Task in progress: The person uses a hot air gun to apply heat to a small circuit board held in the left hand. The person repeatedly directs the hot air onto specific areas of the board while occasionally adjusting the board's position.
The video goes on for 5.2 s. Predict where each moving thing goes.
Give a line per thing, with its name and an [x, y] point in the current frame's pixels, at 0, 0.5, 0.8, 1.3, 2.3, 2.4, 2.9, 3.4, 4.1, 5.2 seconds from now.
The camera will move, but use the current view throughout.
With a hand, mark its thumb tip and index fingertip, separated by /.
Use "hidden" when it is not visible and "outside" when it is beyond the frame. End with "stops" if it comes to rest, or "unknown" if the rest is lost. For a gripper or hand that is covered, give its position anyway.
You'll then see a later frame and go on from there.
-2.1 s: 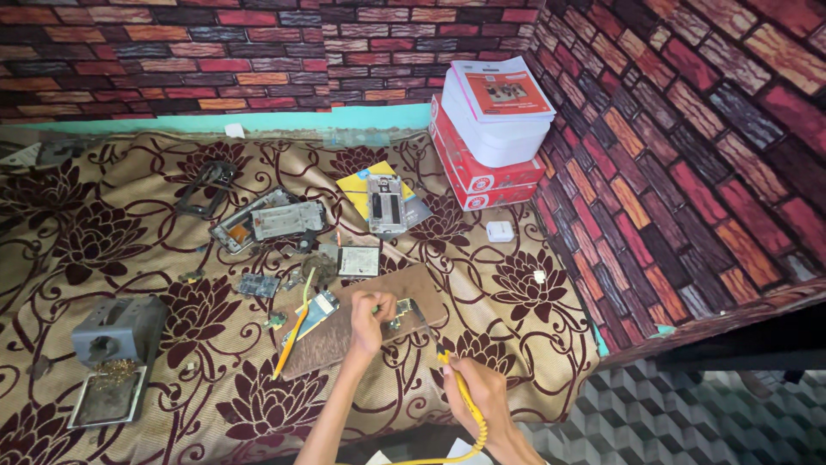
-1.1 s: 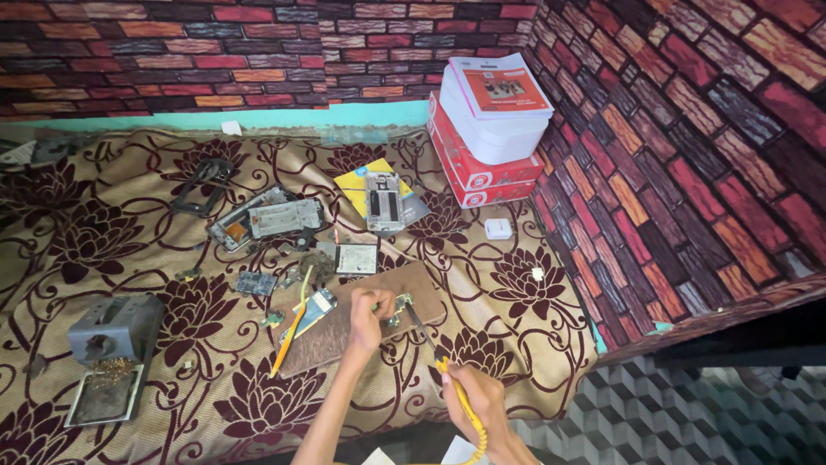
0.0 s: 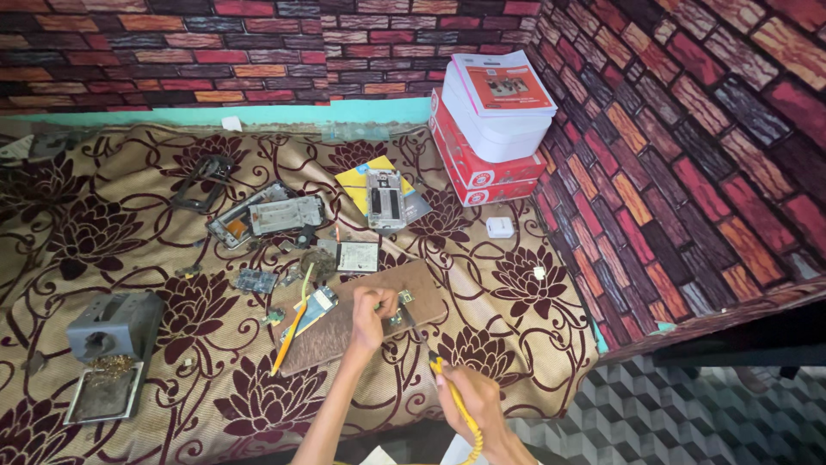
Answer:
yellow soldering iron: [438, 366] [445, 360] [441, 364] [449, 318] [440, 286] [442, 285] [460, 291] [455, 294] [452, 297] [443, 288]
right hand: [442, 379]/[445, 372] [447, 371]/[450, 366] [445, 377]/[446, 370] [456, 316]/[461, 321] [438, 287]/[446, 290] [441, 284]/[451, 291] [467, 286]/[471, 297] [463, 289]/[464, 297] [458, 293]/[460, 300] [444, 284]/[458, 287]

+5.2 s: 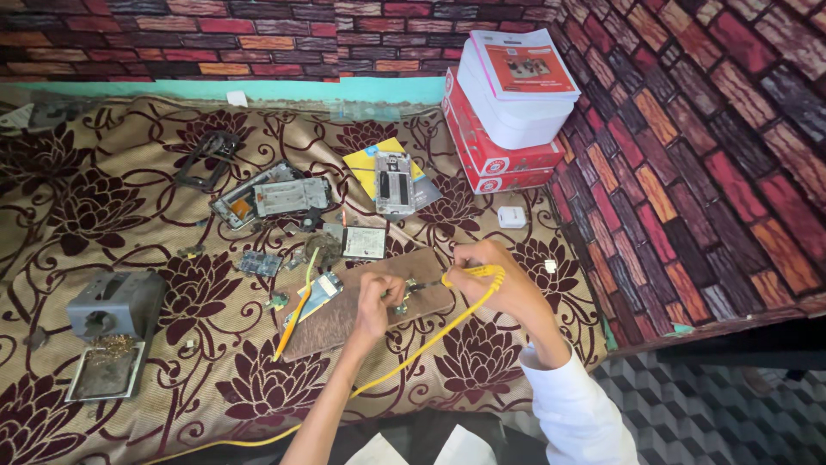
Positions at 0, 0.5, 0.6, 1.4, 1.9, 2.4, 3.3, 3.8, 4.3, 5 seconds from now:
yellow soldering iron: [450, 278] [455, 280] [454, 282] [457, 283] [453, 288] stops
green screwdriver with white cap: [385, 293] [383, 295] [384, 294] [378, 288] [380, 230] [382, 182] [559, 331] [679, 435] [352, 274] [351, 284]
silver phone frame with black strips: [394, 183] [394, 183] [394, 183] [394, 183] [393, 183] [395, 185] [679, 365] hidden hidden hidden
left hand: [380, 279]/[386, 297] [380, 278]/[382, 299] [379, 277]/[380, 299] [376, 269]/[378, 291] [385, 188]/[369, 180] [392, 190]/[373, 178] [560, 344]/[593, 317] outside/[708, 443] [348, 256]/[355, 281] [344, 267]/[355, 289]
right hand: [452, 274]/[466, 277] [456, 278]/[468, 287] [456, 278]/[469, 288] [457, 281]/[472, 288] [450, 289]/[463, 290] [449, 293]/[462, 296] [464, 293]/[478, 294] [453, 288]/[467, 289] stops

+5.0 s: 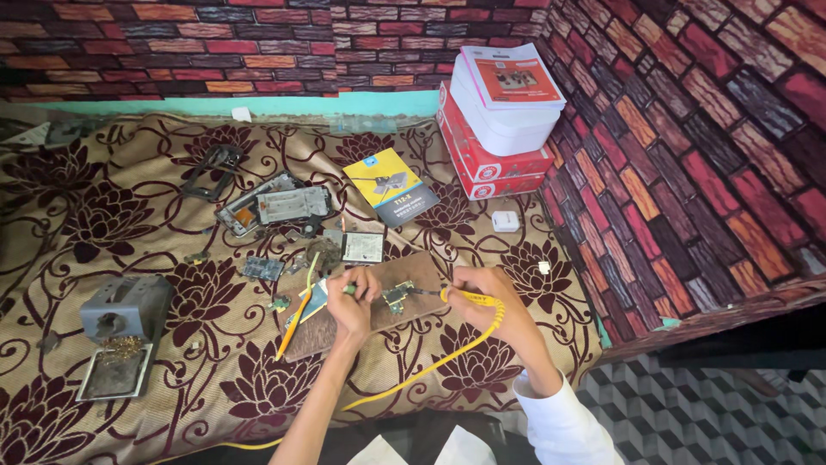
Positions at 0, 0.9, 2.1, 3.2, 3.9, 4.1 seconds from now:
green screwdriver with white cap: [351, 289] [365, 291] [367, 284] stops
left hand: [344, 273]/[355, 295] [359, 274]/[365, 298] [364, 266]/[368, 288] stops

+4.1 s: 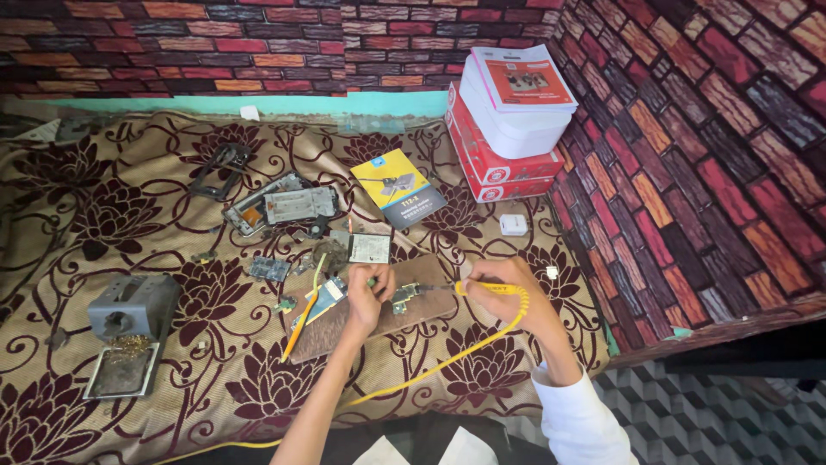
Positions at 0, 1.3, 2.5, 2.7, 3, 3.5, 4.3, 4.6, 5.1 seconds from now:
yellow soldering iron: [463, 287] [458, 270] [457, 275] [456, 277] [460, 279] [456, 280] [452, 283] stops
green screwdriver with white cap: [372, 282] [374, 282] [377, 283] [378, 283] [383, 288] [254, 283] [90, 361] [108, 344] [219, 317]
gray soldering iron stand with brass wool: [130, 331] [130, 331] [130, 331] [130, 331] [130, 331] [130, 331] [127, 330] [138, 325] [241, 297]
left hand: [371, 264]/[374, 288] [375, 265]/[374, 288] [376, 266]/[378, 282] [376, 266]/[376, 288] [382, 273]/[380, 295] [284, 270]/[264, 298] [178, 355]/[76, 352] [188, 331]/[109, 347] [275, 318]/[213, 320]
right hand: [465, 286]/[474, 285] [460, 269]/[466, 276] [456, 270]/[470, 275] [457, 275]/[469, 278] [460, 278]/[467, 285] [456, 279]/[467, 280] [452, 282]/[465, 282] stops

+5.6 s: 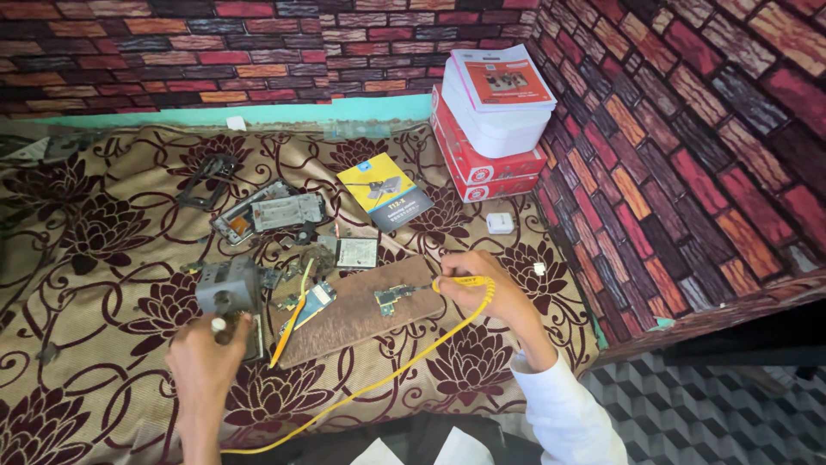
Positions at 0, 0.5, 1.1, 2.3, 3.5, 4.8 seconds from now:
green screwdriver with white cap: [218, 327] [218, 337] [197, 352] [223, 365] [249, 371] [201, 383]
gray soldering iron stand with brass wool: [232, 306] [232, 306] [234, 337] stops
left hand: [246, 319]/[223, 328] [219, 344]/[219, 328] [218, 330]/[211, 327] [242, 368]/[222, 357] [250, 374]/[248, 348] [206, 389]/[204, 365]

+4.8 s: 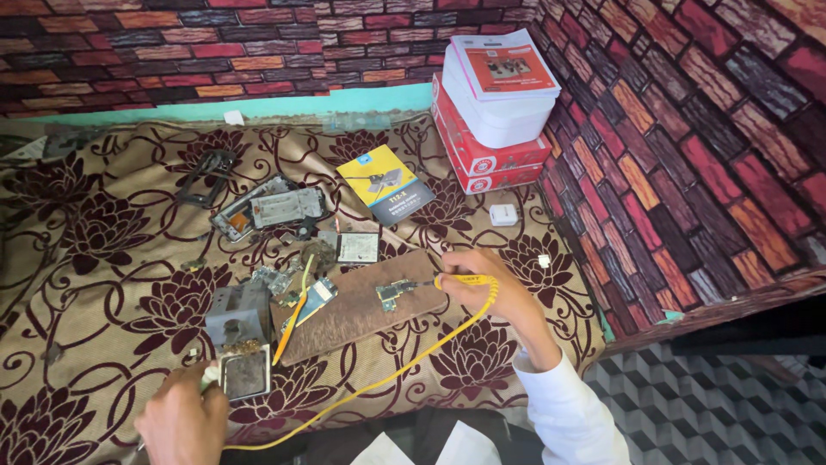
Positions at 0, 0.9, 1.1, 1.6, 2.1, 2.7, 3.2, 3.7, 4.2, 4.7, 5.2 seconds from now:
green screwdriver with white cap: [206, 380] [204, 313] [216, 342] [231, 385] [252, 402] [224, 384] [178, 353] [95, 405] [100, 387] [372, 294] [329, 289]
left hand: [211, 385]/[209, 362] [217, 286]/[225, 295] [242, 328]/[229, 329] [238, 386]/[229, 370] [249, 423]/[254, 364] [227, 382]/[222, 369] [191, 328]/[190, 325] [165, 342]/[150, 341] [193, 328]/[183, 316] [373, 303]/[387, 282] [336, 302]/[338, 283]

